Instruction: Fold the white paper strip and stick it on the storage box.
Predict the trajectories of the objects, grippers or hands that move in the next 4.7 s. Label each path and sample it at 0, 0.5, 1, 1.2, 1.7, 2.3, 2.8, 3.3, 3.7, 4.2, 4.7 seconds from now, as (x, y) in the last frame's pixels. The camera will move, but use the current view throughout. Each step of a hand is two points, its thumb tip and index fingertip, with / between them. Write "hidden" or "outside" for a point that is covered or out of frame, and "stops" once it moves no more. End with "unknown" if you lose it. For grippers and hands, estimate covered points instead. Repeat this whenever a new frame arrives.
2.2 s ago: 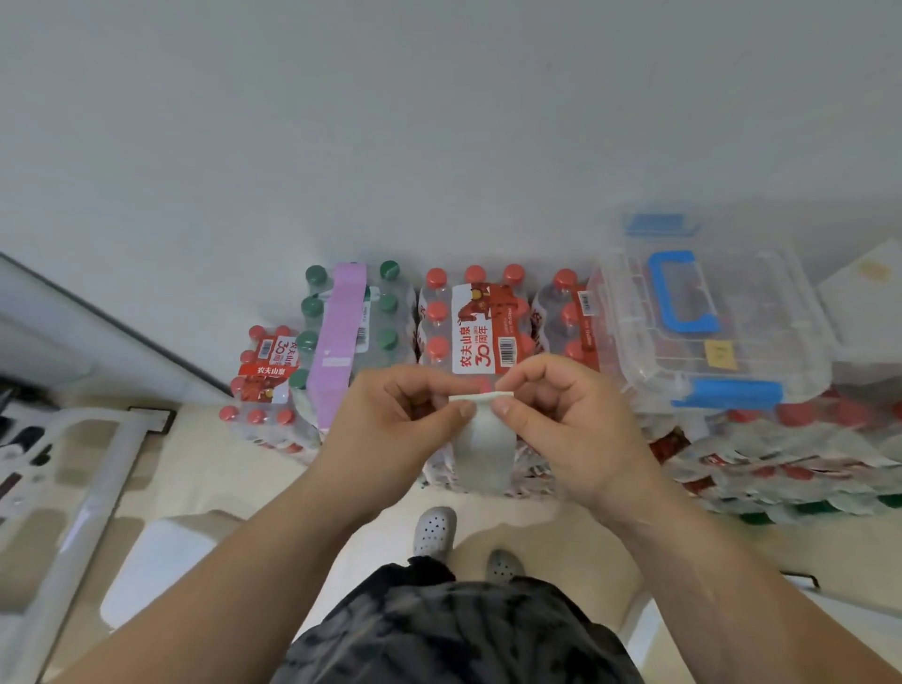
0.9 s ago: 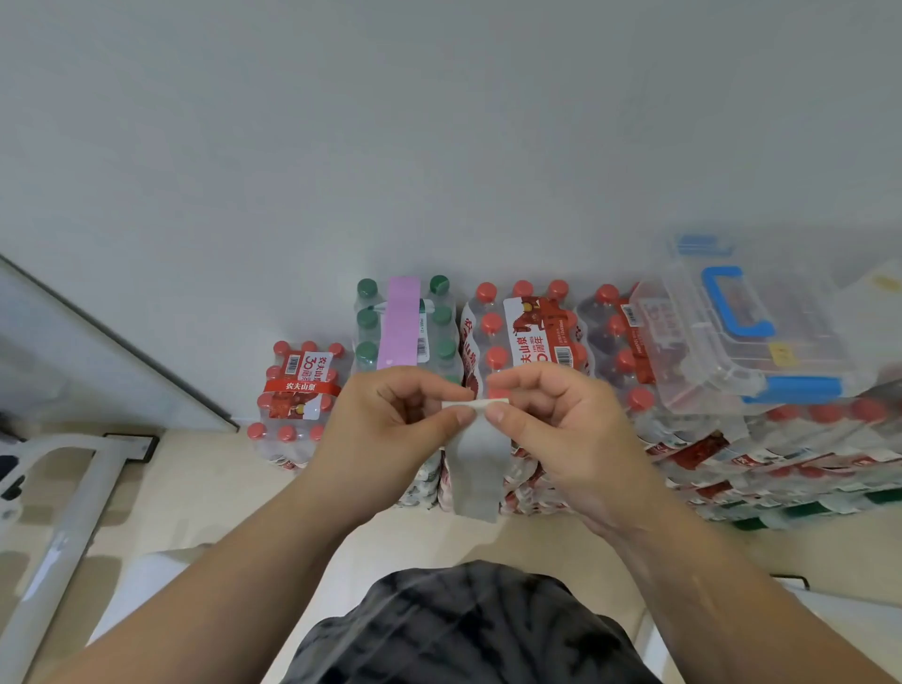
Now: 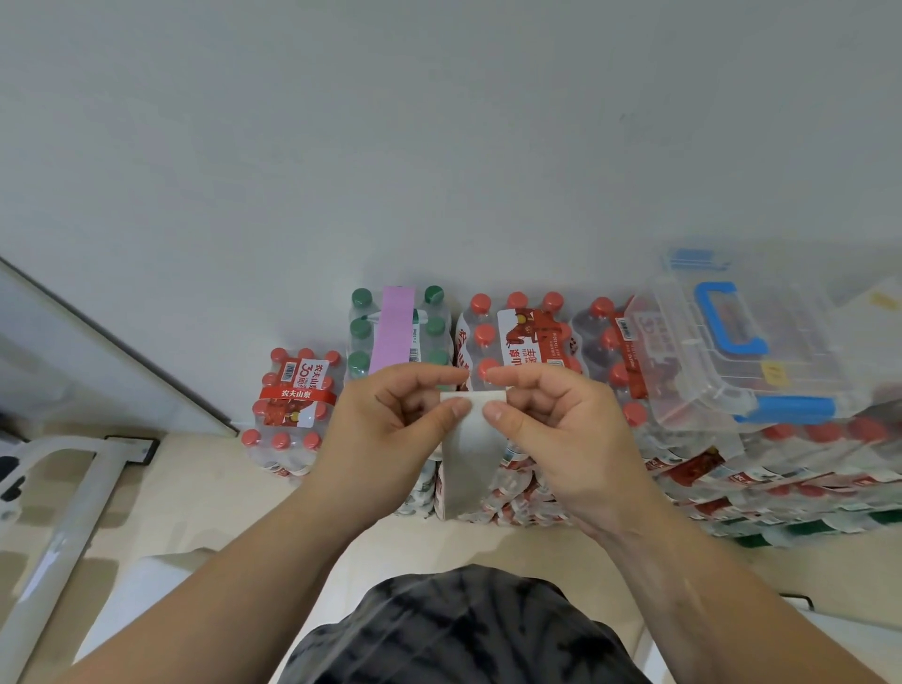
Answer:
white paper strip: (472, 446) (474, 456) (479, 450) (478, 445) (483, 447) (484, 445) (484, 433) (482, 439) (489, 430) (496, 428) (498, 436)
left hand: (461, 403)/(471, 379) (467, 412)/(471, 403) (469, 406)/(475, 396) (469, 403)/(481, 382) (470, 394)/(479, 386) (477, 395)/(480, 381) (475, 399)/(485, 375) (478, 397)/(491, 374) (490, 392)/(494, 372) (487, 386)/(494, 368) (482, 394)/(492, 367)
right hand: (488, 407)/(486, 378) (485, 409)/(482, 400) (486, 411)/(485, 402) (491, 405)/(486, 378) (487, 393)/(482, 391) (489, 397)/(486, 383) (493, 396)/(494, 381) (499, 388)/(499, 375) (501, 386)/(499, 369) (504, 389)/(505, 371) (504, 389)/(506, 367)

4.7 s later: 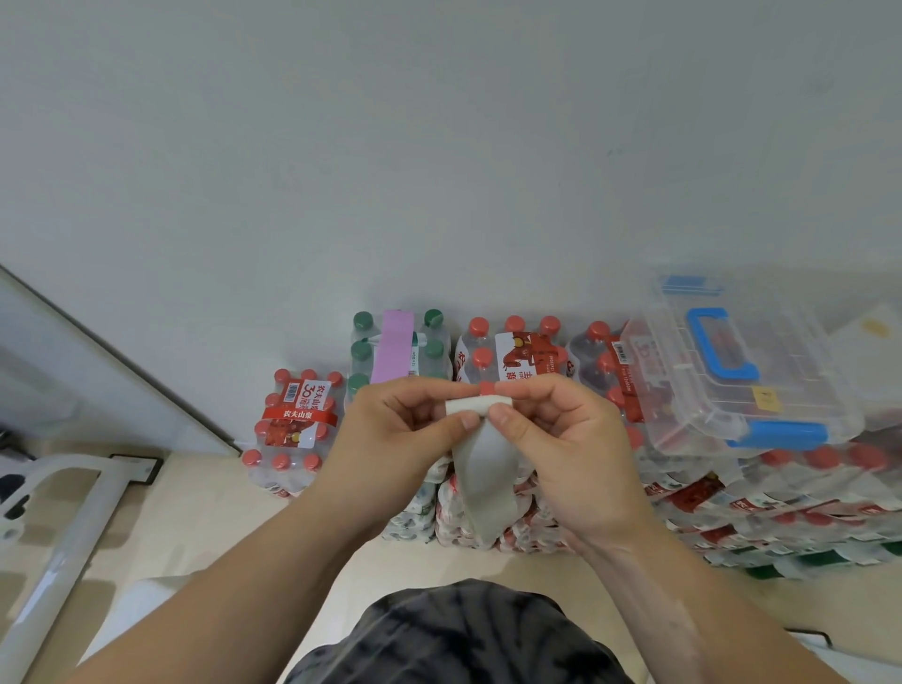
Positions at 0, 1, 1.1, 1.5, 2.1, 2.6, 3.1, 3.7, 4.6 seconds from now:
white paper strip: (486, 458) (486, 452) (483, 446) (485, 449) (486, 444) (492, 433) (497, 429) (493, 426) (500, 393)
left hand: (471, 416)/(481, 390) (484, 407)/(492, 383) (484, 409)/(492, 387) (479, 405)/(490, 384) (485, 411)/(489, 379) (483, 398)/(489, 371) (484, 398)/(490, 370) (494, 396)/(496, 373) (494, 357)/(500, 341)
right hand: (493, 412)/(494, 390) (495, 409)/(498, 389) (494, 405)/(498, 385) (500, 402)/(501, 382) (503, 401)/(501, 382) (504, 399)/(506, 380) (509, 393)/(516, 367) (526, 392)/(527, 359) (512, 393)/(534, 384)

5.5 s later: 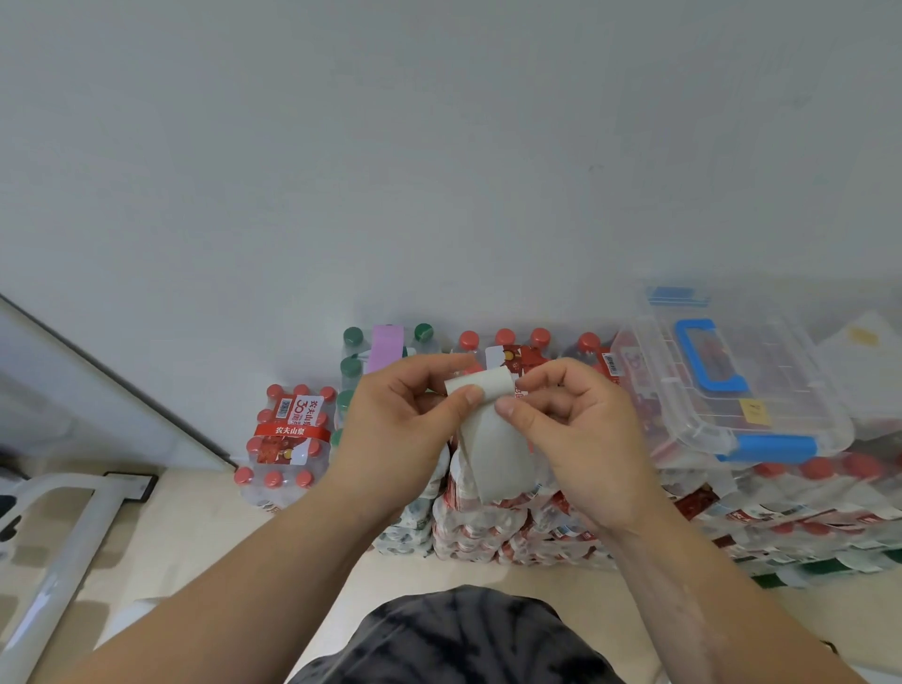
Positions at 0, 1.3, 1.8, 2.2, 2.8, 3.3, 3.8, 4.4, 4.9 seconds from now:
left hand: (476, 387)/(480, 359) (492, 395)/(494, 372) (484, 401)/(486, 375) (485, 405)/(488, 373) (486, 399)/(487, 379) (495, 409)/(488, 376) (493, 410)/(487, 370) (480, 409)/(486, 378) (480, 405)/(483, 382)
right hand: (499, 403)/(516, 393) (513, 390)/(515, 395) (512, 398)/(519, 371) (516, 399)/(528, 361) (516, 399)/(512, 380) (513, 394)/(514, 390) (510, 386)/(510, 375) (512, 390)/(518, 398) (516, 388)/(512, 404)

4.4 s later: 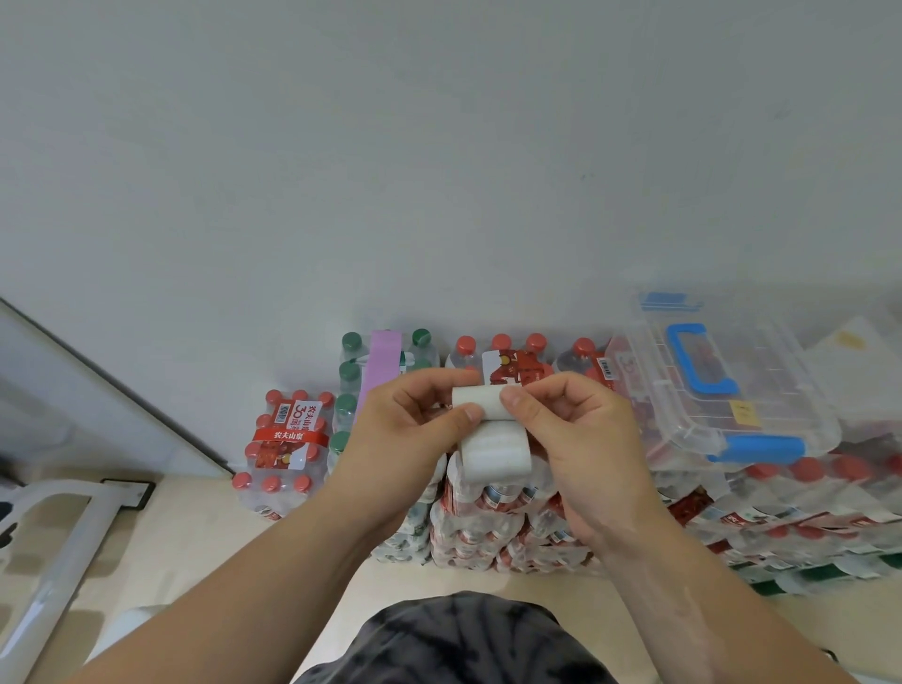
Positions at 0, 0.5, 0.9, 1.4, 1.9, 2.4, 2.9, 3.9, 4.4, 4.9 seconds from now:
white paper strip: (492, 429) (486, 423) (485, 419) (545, 424) (610, 417) (643, 345) (717, 348) outside (872, 440) (878, 436)
left hand: (475, 408)/(480, 378) (474, 404)/(478, 382) (476, 394)/(483, 380) (543, 424)/(540, 397) (613, 420)/(602, 398) (646, 364)/(638, 344) (721, 362)/(736, 333) outside (838, 418)/(841, 401) (843, 416)/(855, 400)
right hand: (505, 390)/(512, 397) (509, 387)/(506, 403) (503, 404)/(508, 404) (562, 413)/(564, 392) (625, 416)/(622, 401) (658, 350)/(689, 329) (723, 342)/(753, 347) outside (882, 433)/(890, 434) (878, 418)/(888, 432)

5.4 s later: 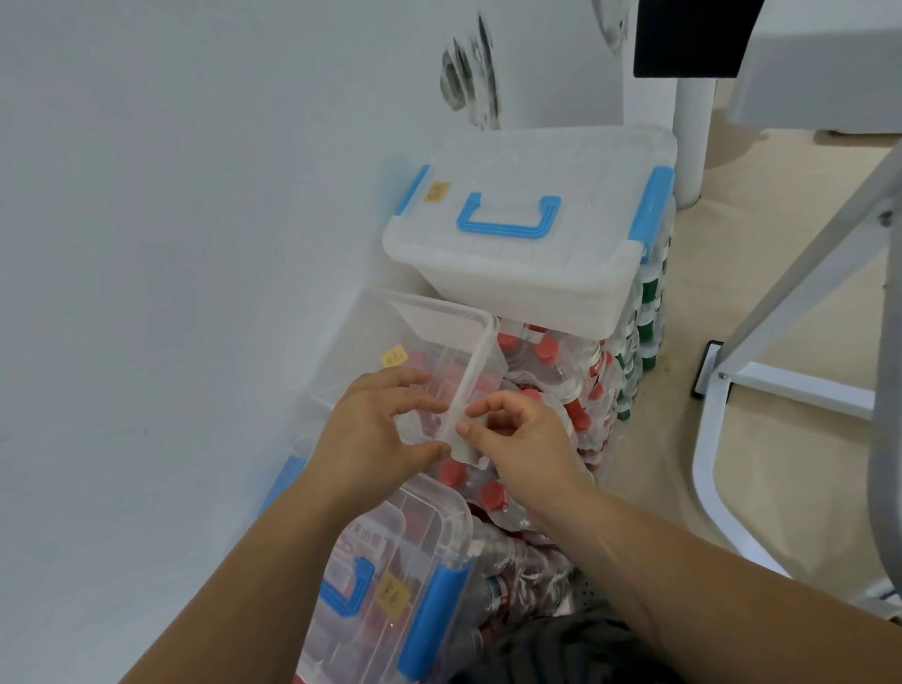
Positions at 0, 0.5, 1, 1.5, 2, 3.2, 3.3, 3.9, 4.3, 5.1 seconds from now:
white paper strip: (467, 443) (461, 447) (465, 446) (464, 443) (464, 442) (477, 432) (481, 430) (462, 396) (473, 412) (382, 538)
clear lid with yellow sticker: (400, 360) (400, 360) (400, 360) (400, 360) (402, 356) (395, 351) (397, 351) (359, 343) (321, 437) (319, 545)
left hand: (449, 447)/(446, 403) (445, 449)/(449, 403) (447, 446)/(446, 409) (438, 461)/(444, 408) (443, 454)/(443, 414) (417, 421)/(414, 404) (417, 421)/(415, 403) (373, 410)/(365, 385) (318, 541)/(307, 518) outside/(311, 671)
right hand: (457, 422)/(466, 417) (451, 423)/(460, 417) (449, 421)/(459, 416) (448, 415)/(460, 414) (448, 414)/(458, 414) (457, 427)/(468, 416) (469, 423)/(474, 417) (456, 386)/(457, 386) (465, 402)/(462, 397) (378, 534)/(361, 557)

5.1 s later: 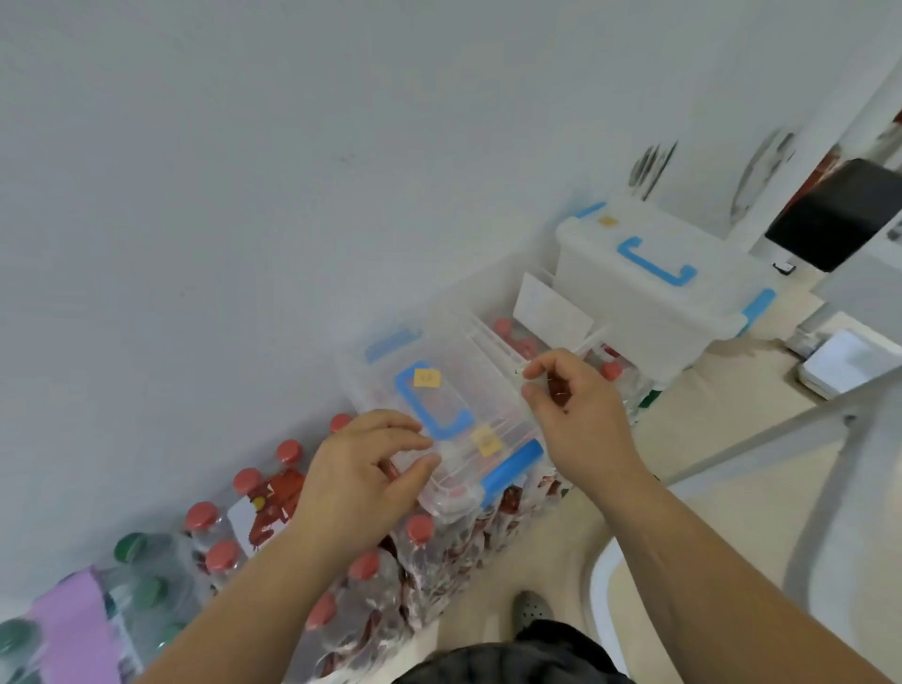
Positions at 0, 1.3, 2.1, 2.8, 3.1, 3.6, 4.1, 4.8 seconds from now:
white paper strip: (534, 385) (480, 339) (472, 340) (492, 316) hidden hidden hidden hidden
left hand: (439, 461)/(431, 447) (510, 331)/(469, 296) (511, 330)/(470, 296) (484, 331)/(441, 300) (437, 383)/(367, 345) (440, 472)/(357, 370) (445, 447)/(369, 360) (446, 438)/(372, 362)
right hand: (526, 384)/(526, 384) (473, 333)/(482, 333) (469, 339)/(476, 330) (479, 284)/(479, 291) (468, 356)/(475, 338) (462, 371)/(478, 344) (463, 357)/(480, 340) (445, 358)/(462, 355)

